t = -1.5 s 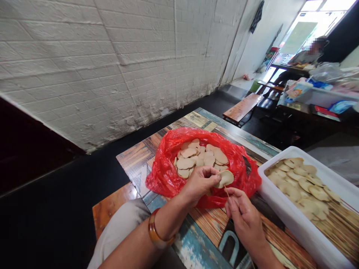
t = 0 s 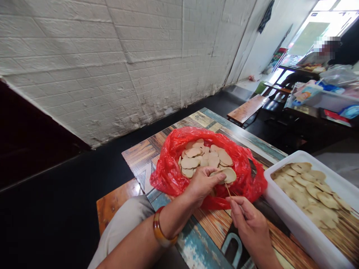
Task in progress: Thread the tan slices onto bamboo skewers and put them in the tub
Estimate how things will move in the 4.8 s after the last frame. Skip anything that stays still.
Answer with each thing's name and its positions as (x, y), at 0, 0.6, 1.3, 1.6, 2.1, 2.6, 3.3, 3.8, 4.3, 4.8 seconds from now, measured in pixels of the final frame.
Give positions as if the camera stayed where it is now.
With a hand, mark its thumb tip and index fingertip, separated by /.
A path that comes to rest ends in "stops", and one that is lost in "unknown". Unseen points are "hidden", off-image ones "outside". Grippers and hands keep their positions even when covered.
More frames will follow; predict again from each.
bamboo skewer: (229, 194) (235, 196) (235, 202) (235, 204) (236, 203) (237, 205) (235, 199) (230, 200) stops
curved tan slice: (226, 176) (234, 186) (231, 192) (231, 193) (231, 192) (233, 194) (232, 190) (227, 194) stops
oval tan slice: hidden hidden hidden hidden (197, 154) (198, 158) (218, 161) (215, 165) stops
left hand: (230, 175)/(228, 177) (237, 185)/(235, 183) (190, 165)/(187, 162) (190, 165)/(188, 164) (189, 164)/(193, 160) (197, 161)/(197, 161) (221, 166)/(216, 158) (218, 168)/(215, 161) stops
right hand: (232, 204)/(227, 202) (235, 204)/(231, 205) (238, 210)/(233, 210) (240, 211)/(233, 212) (239, 210)/(232, 211) (240, 213)/(233, 213) (238, 208)/(231, 205) (233, 212)/(228, 206) stops

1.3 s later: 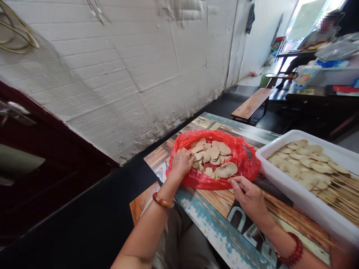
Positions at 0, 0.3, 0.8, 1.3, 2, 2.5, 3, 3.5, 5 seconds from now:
oval tan slice: hidden hidden (199, 149) (198, 150) (212, 148) (211, 152) (211, 152) (212, 153) (214, 157)
left hand: (194, 158)/(193, 157) (195, 158)/(193, 158) (194, 158)/(197, 154) (198, 153)/(198, 152) (214, 151)/(211, 147) (213, 153)/(211, 150) (213, 153)/(211, 150) (214, 155)/(213, 151) (218, 163)/(218, 153)

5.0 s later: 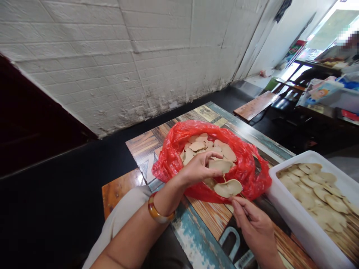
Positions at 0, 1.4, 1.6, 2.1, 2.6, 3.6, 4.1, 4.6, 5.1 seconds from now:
curved tan slice: (228, 188) (228, 186) (228, 187) (227, 186) (228, 185) (227, 185) (227, 185) (229, 184) (223, 182)
oval tan slice: (220, 166) (221, 165) (221, 166) (223, 167) (225, 166) (225, 166) (226, 165) (228, 167) (223, 166)
left hand: (225, 176)/(224, 160) (220, 162)/(216, 168) (219, 163)/(217, 169) (224, 164)/(219, 171) (224, 163)/(222, 170) (224, 165)/(224, 170) (219, 165)/(220, 173) (221, 159)/(226, 162) (227, 161)/(225, 166)
right hand: (234, 204)/(228, 202) (233, 203)/(228, 196) (234, 203)/(228, 197) (233, 203)/(228, 196) (233, 202)/(228, 200) (234, 202)/(229, 201) (234, 201)/(229, 200) (235, 201)/(230, 199) (234, 196)/(227, 204)

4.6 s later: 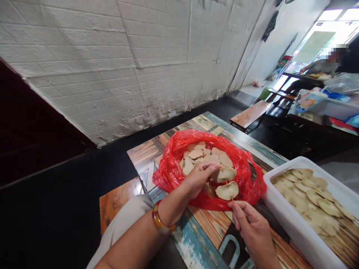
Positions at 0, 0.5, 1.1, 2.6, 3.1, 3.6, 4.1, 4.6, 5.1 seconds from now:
curved tan slice: (227, 191) (221, 189) (227, 187) (224, 182) (222, 181) (219, 178) (221, 180) (224, 187) (225, 190)
oval tan slice: (225, 174) (220, 173) (226, 174) (222, 171) (217, 170) (214, 167) (216, 169) (221, 174) (223, 176)
left hand: (218, 166)/(223, 169) (223, 168)/(222, 173) (225, 170)/(225, 174) (218, 163)/(222, 169) (221, 170)/(224, 166) (217, 165)/(219, 162) (220, 167)/(222, 166) (224, 174)/(227, 175) (226, 176)/(228, 178)

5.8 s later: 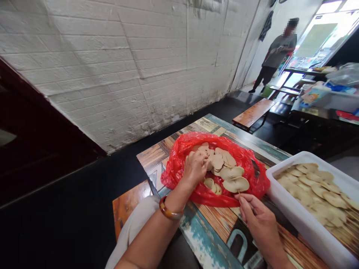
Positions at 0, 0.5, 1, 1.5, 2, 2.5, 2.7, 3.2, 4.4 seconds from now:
bamboo skewer: (239, 193) (241, 191) (242, 192) (243, 194) (242, 194) (244, 194) (244, 194) (245, 195) (241, 232)
curved tan slice: (236, 185) (239, 184) (239, 184) (240, 185) (239, 186) (241, 186) (241, 186) (242, 186) (238, 226)
oval tan slice: (232, 173) (234, 172) (236, 173) (236, 173) (235, 175) (237, 175) (237, 175) (238, 175) (230, 208)
small tan slice: hidden hidden hidden hidden hidden hidden hidden (218, 172) (215, 184)
left hand: (208, 161)/(208, 159) (218, 168)/(215, 165) (212, 160)/(213, 158) (213, 171)/(214, 167) (213, 173)/(211, 169) (212, 173)/(211, 170) (212, 173)/(211, 168) (216, 173)/(215, 173) (218, 186)/(215, 180)
right hand: (240, 200)/(236, 197) (242, 199)/(238, 196) (244, 198)/(238, 198) (244, 200)/(238, 201) (245, 201)/(239, 200) (246, 201)/(240, 200) (247, 201)/(240, 200) (247, 201)/(241, 200) (247, 248)/(242, 244)

